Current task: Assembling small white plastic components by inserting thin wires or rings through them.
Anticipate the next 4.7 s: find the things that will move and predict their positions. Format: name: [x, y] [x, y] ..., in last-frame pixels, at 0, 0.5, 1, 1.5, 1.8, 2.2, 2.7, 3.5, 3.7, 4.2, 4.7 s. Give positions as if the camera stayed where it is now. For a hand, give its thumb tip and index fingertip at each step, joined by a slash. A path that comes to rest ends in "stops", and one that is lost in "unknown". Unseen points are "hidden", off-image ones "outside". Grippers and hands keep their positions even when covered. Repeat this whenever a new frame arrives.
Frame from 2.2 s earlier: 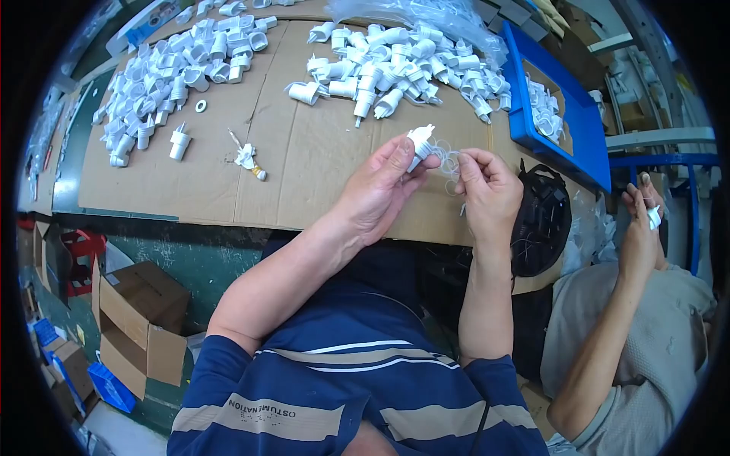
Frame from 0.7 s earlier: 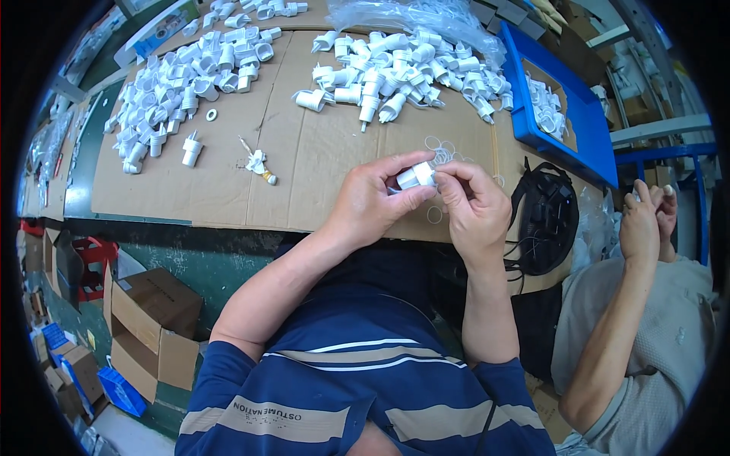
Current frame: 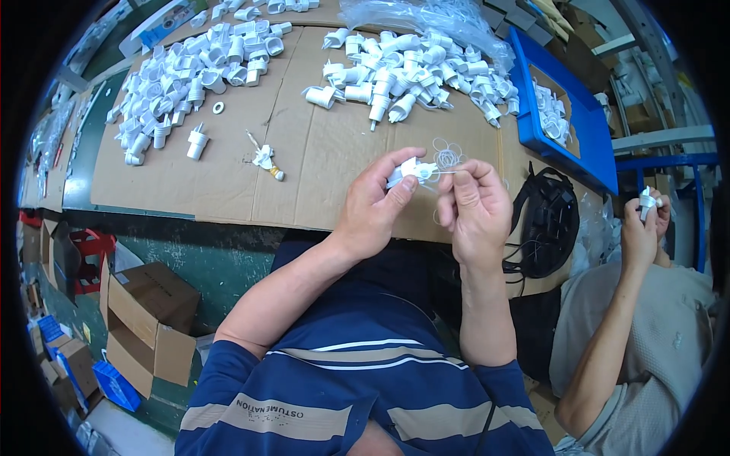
white plastic valve part: [413, 172] [414, 184] [413, 207] [418, 229] [411, 220] [405, 199] [406, 203] [393, 195] [394, 198] [397, 186] hidden
thin translucent rubber ring: [445, 172] [434, 177] [429, 190] [426, 218] [424, 214] [422, 208] [414, 201] hidden hidden hidden hidden
left hand: [409, 183]/[418, 159] [404, 183]/[429, 172] [414, 213]/[422, 174] [422, 245]/[434, 193] [412, 236]/[423, 204] [392, 186]/[419, 187] [392, 189]/[420, 191] [380, 182]/[414, 192] [384, 188]/[415, 196] [388, 173]/[404, 158] [372, 159]/[379, 140]
right hand: [450, 179]/[449, 175] [443, 177]/[443, 173] [442, 186]/[444, 181] [436, 198]/[437, 193] [432, 203]/[431, 199] [431, 194]/[427, 190] [424, 192]/[418, 186] [410, 207]/[412, 199] [410, 211]/[411, 199] [403, 202]/[405, 171] [515, 117]/[513, 110]

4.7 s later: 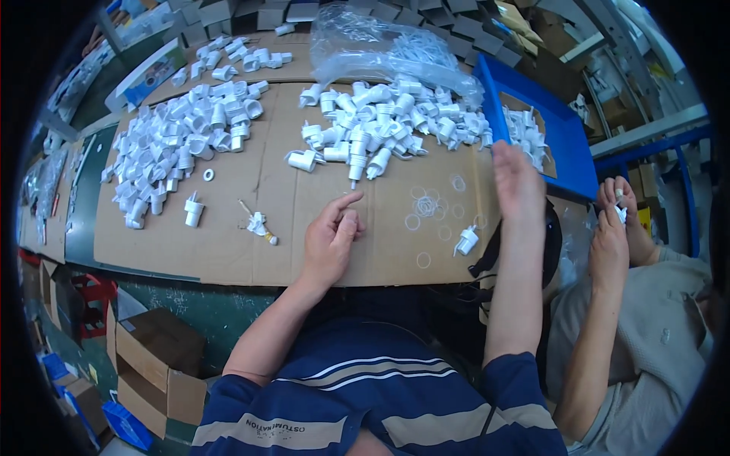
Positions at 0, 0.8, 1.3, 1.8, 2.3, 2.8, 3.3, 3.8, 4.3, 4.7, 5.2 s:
white plastic valve part: [378, 163] [371, 176] [376, 194] [381, 210] [374, 217] [376, 227] [365, 236] [363, 243] [364, 250] [359, 241] [362, 240]
thin translucent rubber ring: [413, 222] [413, 222] [413, 222] [420, 218] [427, 214] [389, 240] [375, 248] [373, 239] [374, 247] [372, 255] [377, 249]
left hand: [354, 217]/[359, 196] [376, 215]/[386, 189] [376, 199]/[383, 185] [368, 205]/[374, 195] [382, 238]/[391, 219] [368, 230]/[378, 205] [371, 251]/[375, 219] [373, 256]/[374, 220] [372, 259]/[375, 228] [364, 254]/[364, 225] [359, 252]/[360, 227]
right hand: [486, 155]/[483, 147] [404, 222]/[398, 213] [422, 229]/[420, 224] [430, 214]/[426, 215] [433, 220]/[432, 218] [395, 236]/[391, 234] [383, 239]/[380, 238] [383, 239]/[384, 234] [383, 240]/[383, 232] [381, 262]/[379, 243] [395, 244]/[390, 235]

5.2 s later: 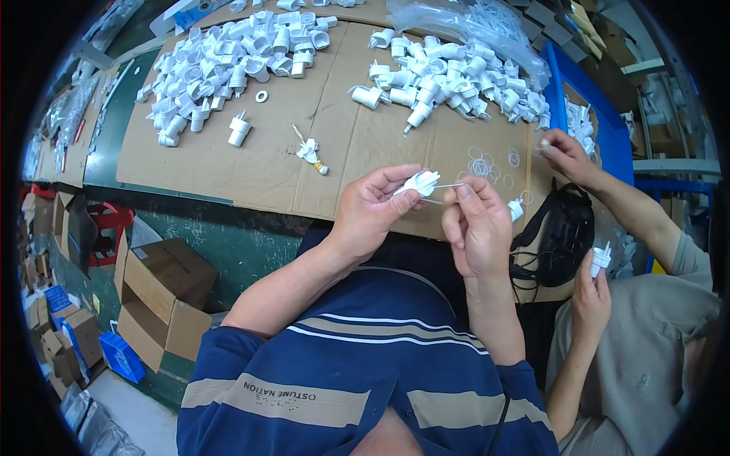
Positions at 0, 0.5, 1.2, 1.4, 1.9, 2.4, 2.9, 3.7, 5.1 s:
white plastic valve part: [420, 185] [429, 204] [424, 236] [425, 240] [425, 241] [419, 226] [420, 215] [419, 210] [415, 197]
thin translucent rubber ring: [440, 194] [446, 190] [442, 212] [439, 215] [439, 217] [439, 219] [435, 205] hidden [432, 198]
left hand: [415, 196]/[419, 171] [417, 212]/[428, 190] [422, 259]/[427, 216] [419, 265]/[430, 228] [421, 259]/[435, 223] [421, 242]/[432, 215] [422, 228]/[422, 206] [422, 227]/[421, 205] [402, 211]/[406, 189]
right hand: [456, 194]/[452, 184] [454, 191]/[452, 184] [449, 206]/[447, 199] [446, 212]/[444, 206] [444, 215]/[442, 209] [451, 206]/[451, 206] [446, 212]/[445, 208] [440, 217]/[439, 211] [440, 206]/[441, 201]

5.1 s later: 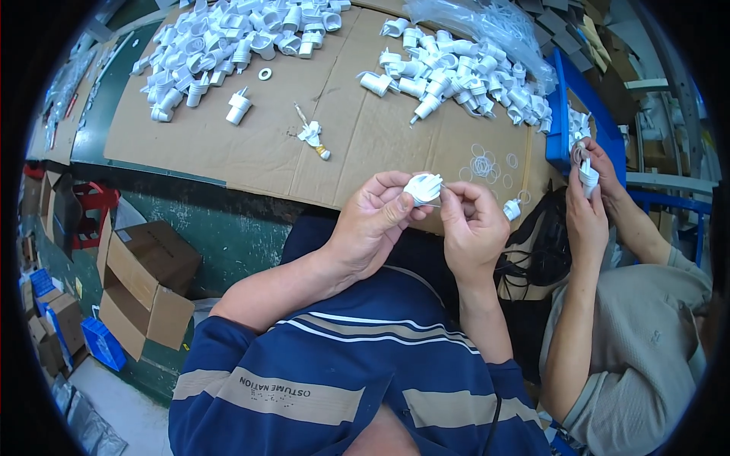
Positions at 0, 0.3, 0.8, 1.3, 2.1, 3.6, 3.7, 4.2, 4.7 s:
white plastic valve part: [423, 189] [433, 226] [427, 235] [426, 233] [413, 192] [422, 193] [423, 194] [426, 203] [410, 190]
thin translucent rubber ring: [439, 192] [438, 203] [439, 212] [432, 209] [422, 204] hidden hidden hidden hidden
left hand: [410, 203]/[413, 180] [417, 229]/[422, 206] [421, 253]/[427, 236] [419, 252]/[423, 229] [397, 194]/[417, 188] [405, 186]/[420, 177] [405, 187]/[420, 178] [415, 196]/[427, 185] [411, 191]/[415, 178]

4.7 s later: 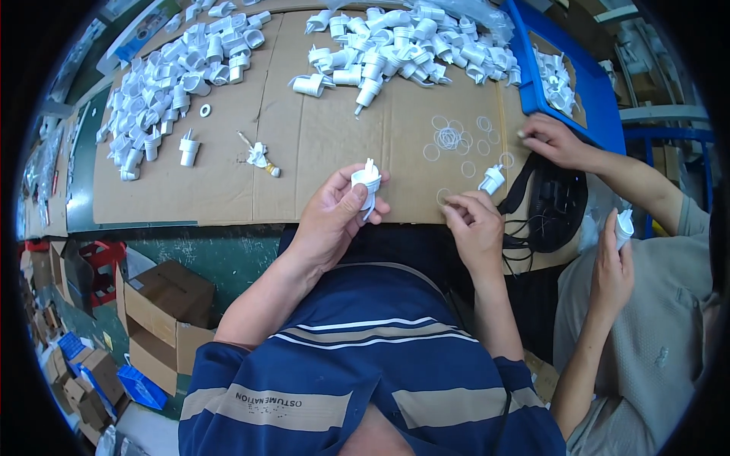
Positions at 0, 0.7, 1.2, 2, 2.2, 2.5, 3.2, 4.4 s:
white plastic valve part: [366, 186] [381, 195] [381, 197] [375, 197] [379, 202] [397, 231] [399, 252] [387, 227]
thin translucent rubber ring: [444, 197] [405, 203] [396, 206] [393, 208] [398, 205] [404, 211] [417, 232] [405, 221]
left hand: [364, 187]/[371, 171] [383, 213]/[386, 169] [387, 214]/[388, 173] [379, 211]/[379, 171] [379, 217]/[385, 175] [395, 246]/[402, 189] [399, 265]/[415, 228] [374, 223]/[400, 207]
right hand: [449, 210]/[451, 198] [414, 199]/[409, 198] [401, 201]/[397, 202] [401, 215]/[397, 201] [412, 204]/[410, 194] [410, 201]/[407, 196] [421, 222]/[418, 218] [413, 219]/[409, 214]

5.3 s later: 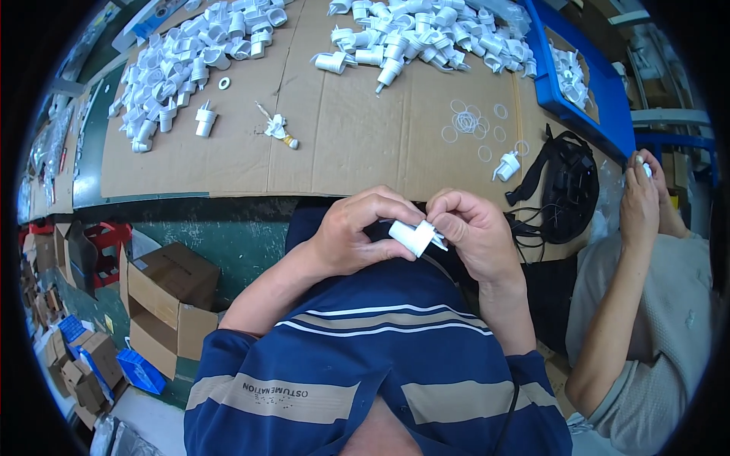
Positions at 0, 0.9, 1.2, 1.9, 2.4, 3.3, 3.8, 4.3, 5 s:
white plastic valve part: [415, 237] [409, 160] [413, 145] hidden hidden hidden hidden hidden hidden
white plastic valve part: [389, 73] [389, 73] [389, 73] [389, 73] [404, 101] [383, 133] [399, 135] [410, 146] [405, 148]
thin translucent rubber ring: hidden hidden hidden hidden hidden [459, 127] [431, 142] [425, 150] [427, 147]
left hand: [413, 258]/[419, 222] [400, 159]/[411, 149] [401, 142]/[406, 129] [384, 134]/[390, 123] [372, 118]/[375, 101] [377, 136]/[383, 128] [399, 144]/[403, 122] [408, 157]/[416, 128] [411, 166]/[414, 131]
right hand: [433, 218]/[427, 219] [416, 175]/[410, 146] [422, 147]/[415, 133] [498, 47]/[494, 41] [406, 104]/[413, 86] [463, 134]/[461, 132] [444, 140]/[437, 142] [430, 143]/[426, 139] [431, 145]/[429, 142]

